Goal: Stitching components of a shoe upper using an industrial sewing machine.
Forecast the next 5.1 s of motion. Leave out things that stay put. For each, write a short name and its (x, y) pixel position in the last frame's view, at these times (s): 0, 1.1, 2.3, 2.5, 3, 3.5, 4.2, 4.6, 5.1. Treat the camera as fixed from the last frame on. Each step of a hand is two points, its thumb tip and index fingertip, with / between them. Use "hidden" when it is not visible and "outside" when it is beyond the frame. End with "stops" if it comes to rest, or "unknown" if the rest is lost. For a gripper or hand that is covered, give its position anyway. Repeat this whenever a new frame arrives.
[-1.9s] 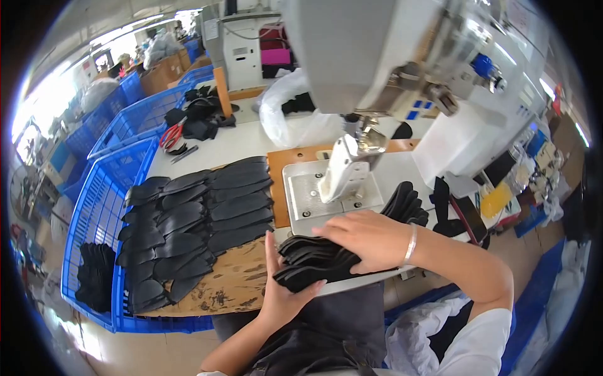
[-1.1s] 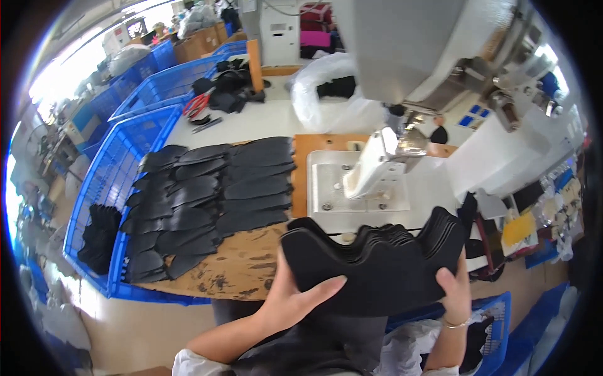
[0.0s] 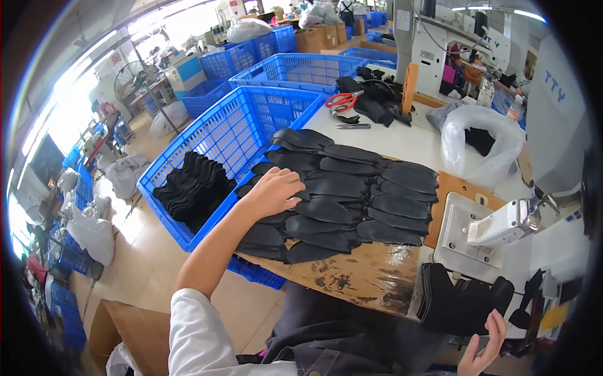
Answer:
black rounded reinforcement strip: (269, 196) hidden (447, 312) (458, 347) (454, 336) (457, 317) (456, 319) (455, 318) (453, 314)
left hand: (297, 203)/(301, 191) (290, 201)/(302, 190) (471, 312)/(491, 292) (443, 343)/(447, 338) (449, 335)/(447, 327) (463, 311)/(450, 301) (457, 317)/(450, 298) (454, 317)/(450, 299) (445, 309)/(437, 297)
right hand: (479, 330)/(492, 314) (474, 341)/(479, 330) (455, 340)/(470, 309) (473, 352)/(481, 340) (475, 337)/(480, 329) (473, 327)/(482, 315) (467, 326)/(483, 318) (465, 326)/(482, 314) (462, 326)/(479, 310)

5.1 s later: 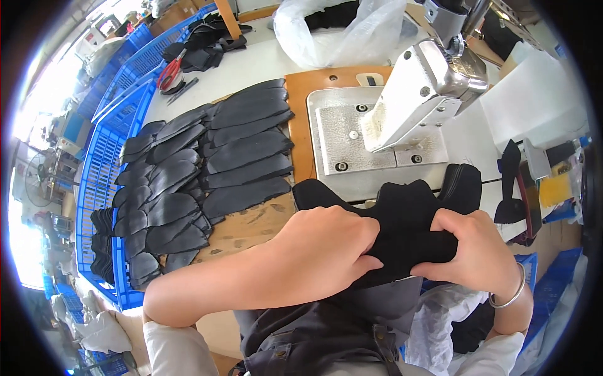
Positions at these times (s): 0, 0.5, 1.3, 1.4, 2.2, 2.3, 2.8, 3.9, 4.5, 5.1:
black contoured fabric shoe panel: (400, 222) (400, 222) (400, 222) (400, 222) (395, 216) (391, 214) (264, 45) (333, 93) stops
black rounded reinforcement strip: (400, 252) (397, 252) (399, 246) (400, 246) (421, 250) (422, 247) (267, 51) (337, 104) stops
black rounded reinforcement strip: hidden hidden hidden hidden hidden hidden hidden (251, 106) (385, 324) (416, 249)
left hand: (373, 265)/(348, 253) (368, 274)/(366, 244) (377, 286)/(410, 259) (378, 284)/(412, 259) (400, 282)/(416, 234) (404, 282)/(414, 233) (239, 90)/(245, 49) (227, 112)/(214, 114) (397, 317)/(389, 310) (399, 259)/(369, 255)
right hand: (417, 273)/(438, 238) (416, 272)/(436, 238) (445, 247)/(460, 245) (445, 248)/(459, 245) (442, 262)/(444, 235) (444, 254)/(449, 235) (448, 276)/(449, 261) (449, 284)/(444, 279) (430, 319)/(388, 290) (447, 247)/(451, 242)

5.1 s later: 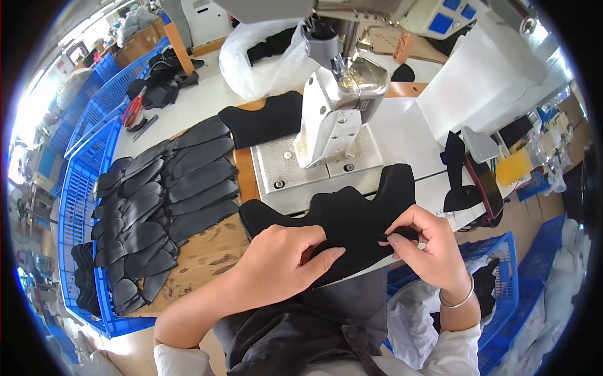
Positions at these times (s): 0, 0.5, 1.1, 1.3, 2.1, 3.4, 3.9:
left hand: (338, 256)/(311, 257) (336, 265)/(294, 266) (338, 266)/(299, 266) (338, 267)/(299, 268) (301, 262)/(287, 252) (342, 283)/(353, 244) (306, 253)/(314, 212)
right hand: (390, 240)/(393, 235) (374, 258)/(386, 242) unknown

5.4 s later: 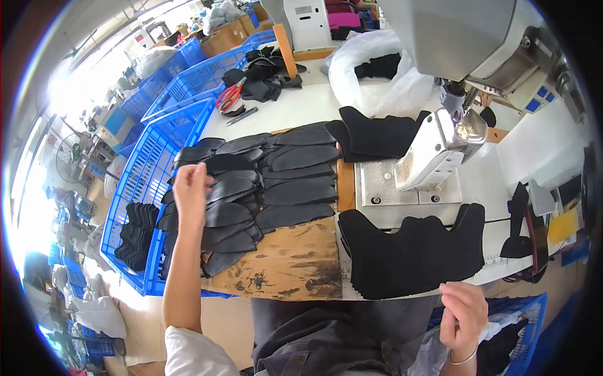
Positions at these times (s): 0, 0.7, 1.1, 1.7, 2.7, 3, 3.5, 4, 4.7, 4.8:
black contoured fabric shoe panel: (415, 256) (415, 256) (415, 256) (415, 256) (415, 256) (415, 256) (415, 256) (415, 256) (414, 243) (414, 244)
black rounded reinforcement strip: (229, 164) (423, 265) (416, 274) (416, 275) (414, 273) (410, 274) (425, 271) (426, 270) stops
left hand: (204, 164)/(207, 169) (374, 275)/(366, 275) (362, 280)/(358, 282) (361, 286)/(361, 286) (367, 286)/(364, 286) (351, 295)/(353, 279) (413, 313)/(417, 259) (406, 314)/(433, 276) (427, 302)/(448, 257) (430, 302)/(450, 254)
right hand: (448, 304)/(446, 295) (447, 283)/(453, 265) (431, 281)/(446, 261) (434, 284)/(448, 265) (422, 286)/(445, 256) (423, 285)/(446, 255) (445, 275)/(459, 265) (455, 270)/(465, 272) (454, 282)/(457, 258) (455, 277)/(458, 258)

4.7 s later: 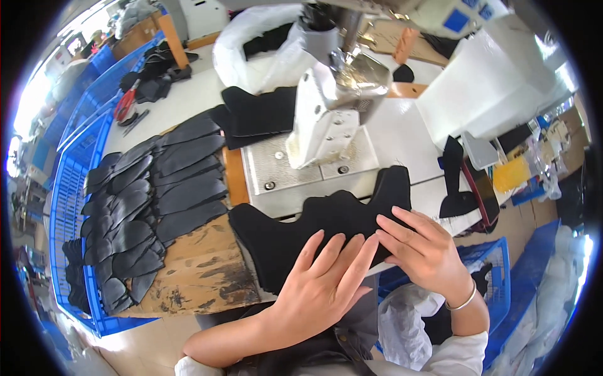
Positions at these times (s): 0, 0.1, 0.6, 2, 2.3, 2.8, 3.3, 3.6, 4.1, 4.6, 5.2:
black contoured fabric shoe panel: (325, 227) (324, 229) (208, 82) (261, 112) stops
black rounded reinforcement strip: (353, 252) (353, 251) (204, 89) (263, 124) stops
black rounded reinforcement strip: hidden hidden hidden (195, 131) (195, 128) (166, 108) (327, 298) (365, 310) (350, 246) (350, 254) (352, 255)
left hand: (360, 288)/(369, 237) (363, 289)/(371, 234) (191, 119)/(197, 86) (168, 153)/(172, 137) (169, 150)/(172, 140) (144, 110)/(142, 104) (315, 315)/(331, 307) (359, 300)/(380, 275) (338, 259)/(310, 249) (337, 271)/(314, 247) (337, 272)/(316, 248)
right hand: (388, 259)/(384, 234) (387, 254)/(385, 234) (368, 265)/(360, 251) (400, 276)/(394, 269) (399, 277)/(393, 270) (397, 279)/(391, 273) (365, 277)/(308, 271) (363, 299)/(336, 275) (365, 258)/(371, 236) (361, 269)/(372, 239) (361, 268)/(373, 239)

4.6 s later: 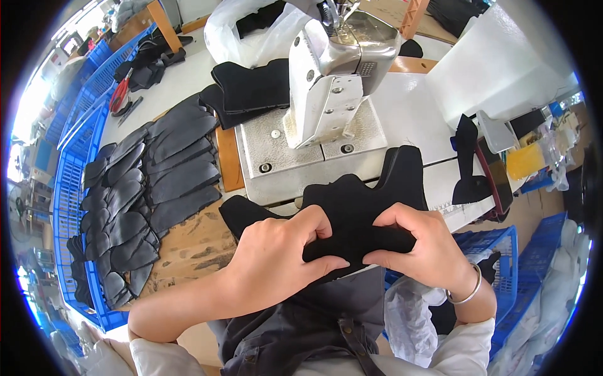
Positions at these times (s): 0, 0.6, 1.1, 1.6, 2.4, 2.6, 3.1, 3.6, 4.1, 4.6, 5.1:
black contoured fabric shoe panel: (344, 211) (344, 211) (344, 211) (344, 211) (344, 211) (344, 211) (344, 211) (332, 216) (316, 243) (286, 76) (295, 86)
black rounded reinforcement strip: (356, 244) (358, 246) (347, 247) (347, 249) (358, 238) (351, 238) (352, 237) (371, 243) (331, 263) (291, 92) (294, 100)
left hand: (342, 263)/(316, 236) (342, 264)/(318, 238) (322, 266)/(292, 257) (320, 267)/(293, 257) (337, 284)/(344, 243) (329, 278)/(356, 249) (330, 274)/(355, 247) (352, 281)/(360, 224) (265, 260)/(277, 213) (272, 101)/(279, 66) (280, 126)/(305, 58)
right hand: (368, 261)/(382, 227) (368, 260)/(382, 228) (361, 263)/(379, 221) (361, 264)/(380, 223) (386, 233)/(404, 227) (389, 231)/(407, 230) (387, 233)/(405, 230) (391, 250)/(390, 222) (399, 261)/(401, 234) (364, 240)/(355, 224) (364, 238)/(356, 223)

